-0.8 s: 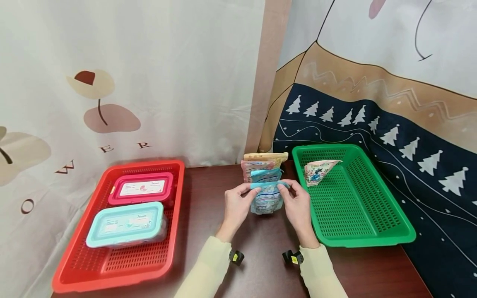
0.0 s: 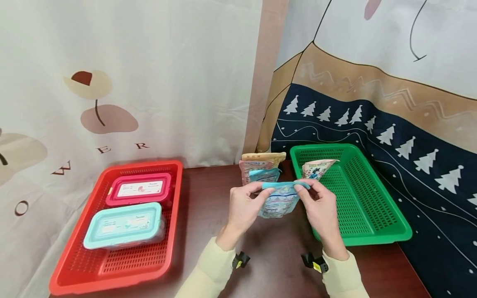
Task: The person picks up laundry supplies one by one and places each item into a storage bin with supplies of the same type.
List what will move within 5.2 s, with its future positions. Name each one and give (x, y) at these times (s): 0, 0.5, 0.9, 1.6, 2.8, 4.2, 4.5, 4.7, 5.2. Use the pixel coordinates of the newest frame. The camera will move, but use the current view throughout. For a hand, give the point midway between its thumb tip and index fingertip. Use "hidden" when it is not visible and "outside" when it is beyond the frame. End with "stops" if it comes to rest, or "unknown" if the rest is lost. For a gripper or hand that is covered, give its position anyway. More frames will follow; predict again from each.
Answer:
blue detergent pouch: (281, 200) (298, 197) (315, 193) (341, 185) (329, 179) (327, 185) stops
left hand: (267, 188) (286, 183) (304, 181) (333, 175) (319, 170) (315, 176) (307, 175) (301, 175) (266, 173)
right hand: (290, 185) (311, 182) (330, 178) (356, 170) (341, 170) (336, 176) (338, 175) (340, 173) (339, 165)

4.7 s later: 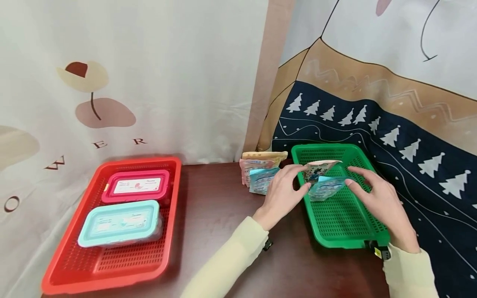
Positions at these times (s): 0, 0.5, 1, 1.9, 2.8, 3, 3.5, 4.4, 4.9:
blue detergent pouch: (262, 180) (262, 180) (262, 180) (262, 180) (265, 184) (265, 186) (264, 190) (273, 194) (285, 193)
left hand: (303, 175) (268, 173) (245, 172) (248, 173) (252, 179) (251, 181) (252, 182) (259, 182) (272, 182)
right hand: (343, 174) (343, 167) (313, 166) (282, 162) (268, 175) (268, 176) (269, 177) (279, 178) (292, 177)

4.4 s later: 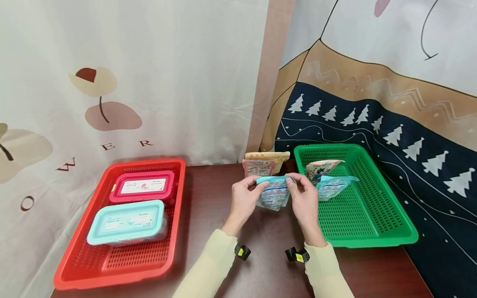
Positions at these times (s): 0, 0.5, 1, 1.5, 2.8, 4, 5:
blue detergent pouch: (274, 192) (285, 191) (302, 191) (328, 193) (344, 199) (335, 197) (330, 197)
left hand: (261, 182) (273, 181) (293, 182) (320, 187) (339, 191) (328, 195) (295, 190)
right hand: (281, 177) (294, 176) (315, 174) (342, 175) (360, 185) (347, 189) (350, 190)

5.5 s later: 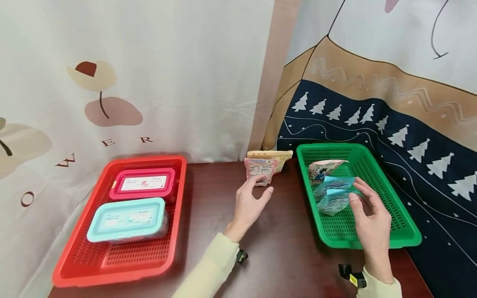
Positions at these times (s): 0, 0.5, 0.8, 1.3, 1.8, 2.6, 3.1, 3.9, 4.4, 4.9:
pink detergent pouch: (260, 170) (260, 170) (260, 170) (260, 170) (260, 170) (260, 172) (260, 174) (260, 183) (263, 189) (273, 191)
left hand: (263, 182) (240, 175) (230, 172) (227, 168) (236, 162) (244, 163) (246, 166) (246, 172) (248, 178) (259, 178)
right hand: (346, 189) (321, 189) (305, 185) (286, 166) (275, 159) (265, 161) (265, 164) (267, 170) (269, 175) (281, 175)

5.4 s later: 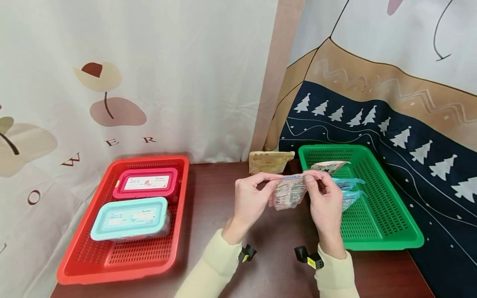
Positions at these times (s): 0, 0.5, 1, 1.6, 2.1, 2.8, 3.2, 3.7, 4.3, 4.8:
pink detergent pouch: (289, 191) (314, 198) (337, 205) (362, 213) (357, 215) (347, 216) (345, 217) stops
left hand: (276, 178) (303, 185) (330, 195) (358, 205) (351, 206) (338, 206) (336, 207) (336, 210) (333, 208) (305, 199)
right hand: (299, 174) (330, 181) (358, 188) (384, 197) (375, 202) (360, 206) (357, 206) (357, 208) (367, 206) (374, 201)

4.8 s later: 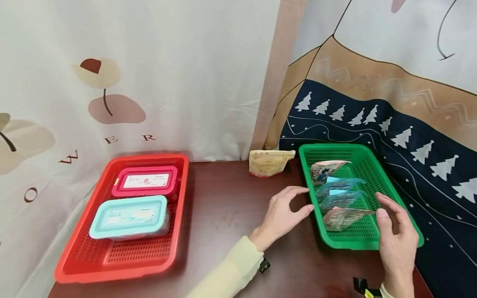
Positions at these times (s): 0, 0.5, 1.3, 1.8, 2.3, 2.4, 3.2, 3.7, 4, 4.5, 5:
yellow detergent pouch: (270, 162) (270, 162) (270, 162) (270, 162) (270, 162) (270, 162) (269, 166) (267, 177) (267, 181) (266, 188) (271, 190)
left hand: (305, 198) (272, 180) (242, 171) (241, 162) (245, 156) (245, 156) (247, 158) (246, 163) (246, 168) (243, 173) (248, 174)
right hand: (375, 202) (342, 194) (296, 175) (289, 160) (284, 156) (282, 157) (284, 159) (283, 164) (283, 169) (283, 171) (290, 173)

